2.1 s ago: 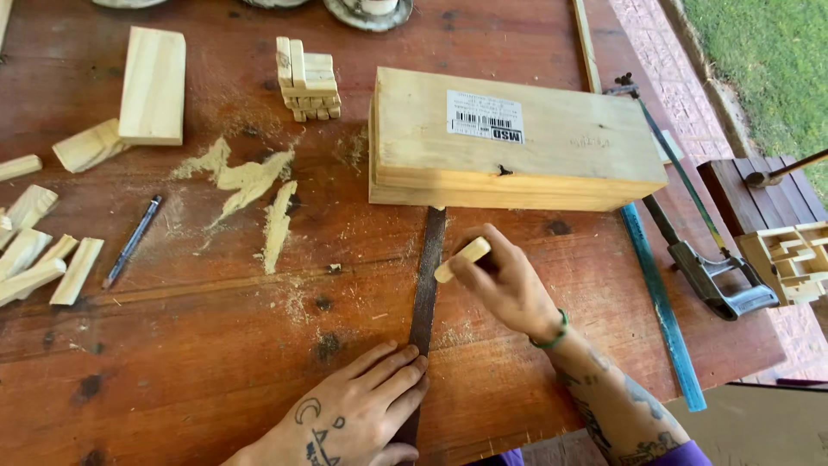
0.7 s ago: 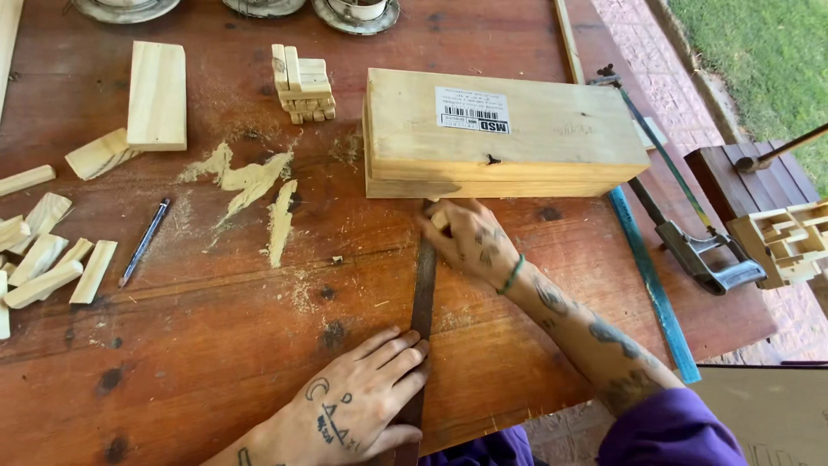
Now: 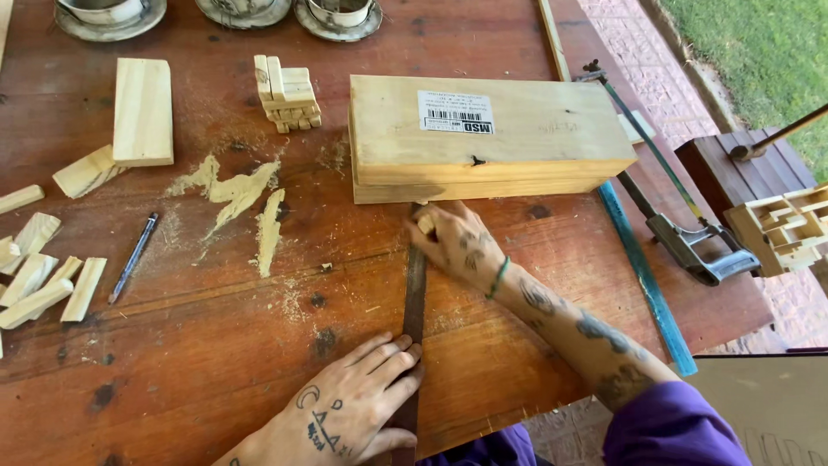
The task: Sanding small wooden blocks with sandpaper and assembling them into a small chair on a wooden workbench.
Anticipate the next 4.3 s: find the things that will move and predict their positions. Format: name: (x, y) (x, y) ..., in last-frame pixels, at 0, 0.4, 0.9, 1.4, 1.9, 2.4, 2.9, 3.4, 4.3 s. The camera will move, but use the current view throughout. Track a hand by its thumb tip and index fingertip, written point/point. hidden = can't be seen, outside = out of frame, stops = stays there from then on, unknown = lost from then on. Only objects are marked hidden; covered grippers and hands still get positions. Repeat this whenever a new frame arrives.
small pale wooden block: (426, 224) (431, 234) (423, 268) (431, 212) (424, 269) (427, 250) (439, 227) (456, 228) (435, 236)
left hand: (418, 444)/(420, 372) (417, 445)/(421, 372) (417, 442)/(421, 371) (420, 442)/(424, 370) (420, 441)/(422, 368) (420, 442)/(424, 368) (425, 438)/(424, 367) (401, 383)/(423, 366) (410, 401)/(421, 369)
right hand: (406, 233)/(419, 243) (416, 244)/(420, 243) (399, 262)/(409, 278) (409, 226)/(424, 238) (404, 266)/(415, 276) (408, 248)/(425, 268) (435, 229)/(421, 235) (480, 205)/(440, 228) (424, 244)/(425, 232)

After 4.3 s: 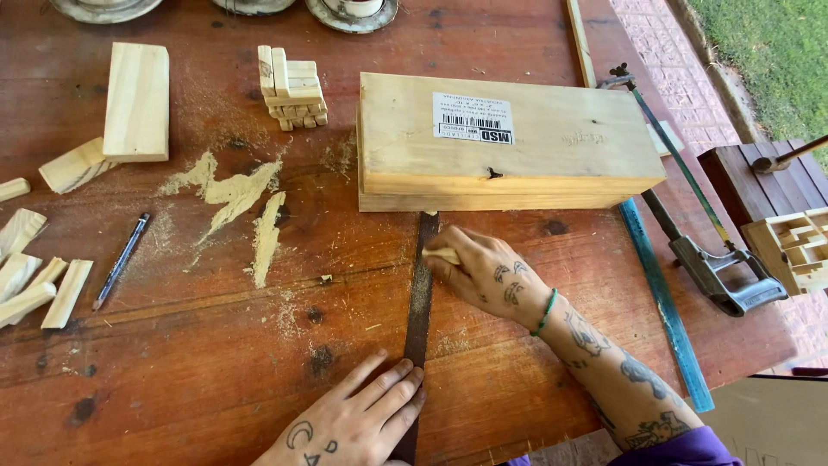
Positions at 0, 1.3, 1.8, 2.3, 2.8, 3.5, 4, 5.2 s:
small pale wooden block: (441, 255) (446, 267) (447, 253) (444, 250) (445, 243) (444, 245) (435, 278) (431, 273)
left hand: (406, 431)/(419, 396) (408, 422)/(421, 398) (415, 457)/(421, 395) outside/(418, 394) (408, 432)/(420, 396) (416, 450)/(421, 397) (409, 432)/(420, 398) (418, 463)/(420, 398)
right hand: (429, 263)/(431, 250) (426, 261)/(420, 264) (425, 252)/(422, 256) (427, 256)/(429, 250) (431, 254)/(421, 267) (434, 253)/(421, 266) (417, 267)/(428, 284) (410, 284)/(413, 270)

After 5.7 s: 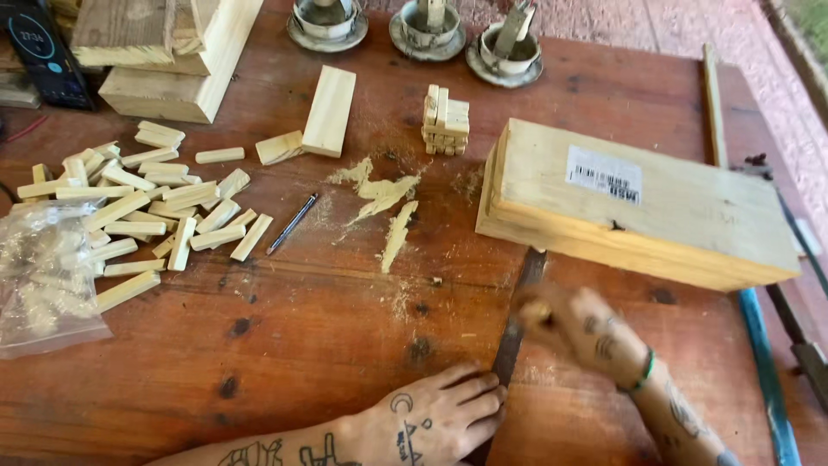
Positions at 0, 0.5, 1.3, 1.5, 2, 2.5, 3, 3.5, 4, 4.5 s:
small pale wooden block: (534, 313) (531, 318) (600, 263) (591, 270) (563, 279) (570, 276) (545, 265) (522, 297) (535, 263) (527, 293)
left hand: (485, 441)/(499, 414) (487, 429)/(501, 412) (489, 462)/(502, 414) (480, 418)/(499, 410) (476, 415)/(498, 410) (472, 416)/(495, 410) outside/(496, 408) stops
right hand: (511, 324)/(510, 312) (521, 311)/(517, 306) (595, 275)/(590, 259) (583, 282)/(589, 264) (550, 291)/(563, 265) (572, 285)/(554, 262) (536, 273)/(543, 253) (526, 302)/(516, 277) (534, 276)/(527, 253) (525, 295)/(523, 284)

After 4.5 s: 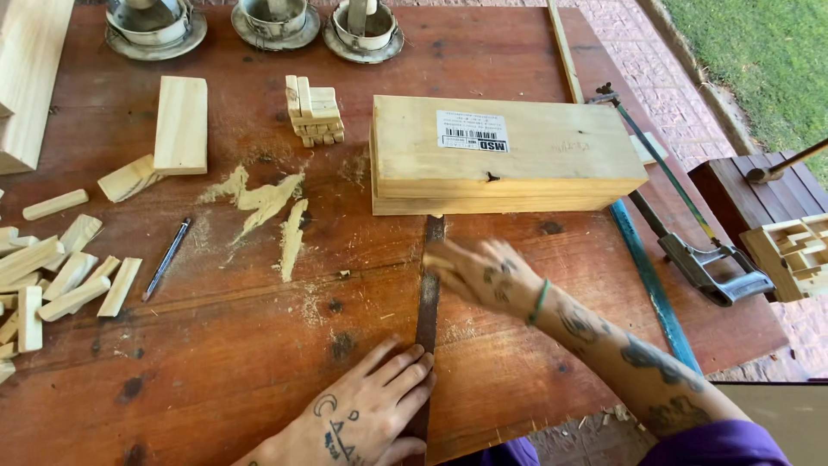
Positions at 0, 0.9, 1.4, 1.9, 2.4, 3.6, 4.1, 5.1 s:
small pale wooden block: (437, 261) (426, 298) (474, 242) (457, 246) (401, 302) (319, 97) stops
left hand: (429, 454)/(433, 379) (427, 451)/(431, 377) (426, 453)/(433, 377) (426, 448)/(432, 377) (425, 433)/(430, 383) (420, 384)/(433, 377) (415, 382)/(435, 370) outside
right hand: (434, 264)/(432, 254) (428, 297)/(427, 292) (470, 254)/(463, 237) (458, 266)/(447, 241) (404, 341)/(388, 286) (316, 119)/(313, 76) (308, 122)/(303, 71) (427, 309)/(412, 303)

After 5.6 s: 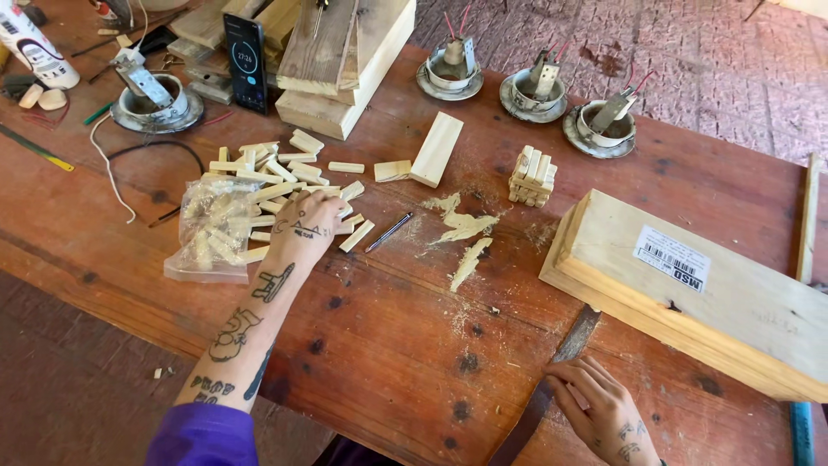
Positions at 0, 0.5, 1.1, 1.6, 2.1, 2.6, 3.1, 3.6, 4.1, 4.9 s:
small rough wooden block: hidden hidden (312, 205) (392, 235) (540, 421) (568, 462) (541, 452) (311, 250) hidden hidden
left hand: (344, 225)/(341, 209) (317, 217)/(317, 200) (317, 210)/(319, 199) (394, 240)/(387, 232) (551, 449)/(557, 414) outside/(551, 448) outside/(530, 432) (317, 259)/(301, 239) (342, 200)/(347, 187) (328, 162)/(340, 160)
right hand: (551, 384)/(544, 373) (553, 381)/(545, 369) (567, 376)/(563, 363) (573, 376)/(568, 365) (546, 439)/(559, 410) outside/(589, 455) outside/(563, 447) (540, 420)/(539, 409) (551, 408)/(548, 400) (553, 407)/(546, 398)

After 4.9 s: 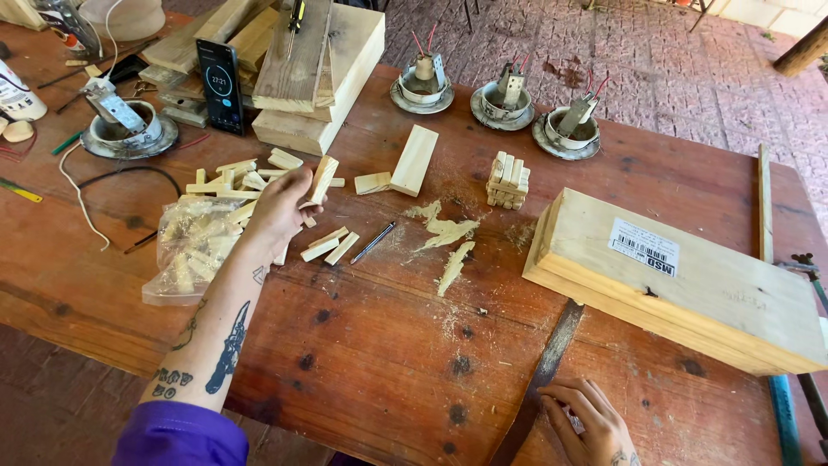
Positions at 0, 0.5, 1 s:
left hand: (309, 177)/(320, 175) (302, 199)/(316, 188) (294, 218)/(302, 215)

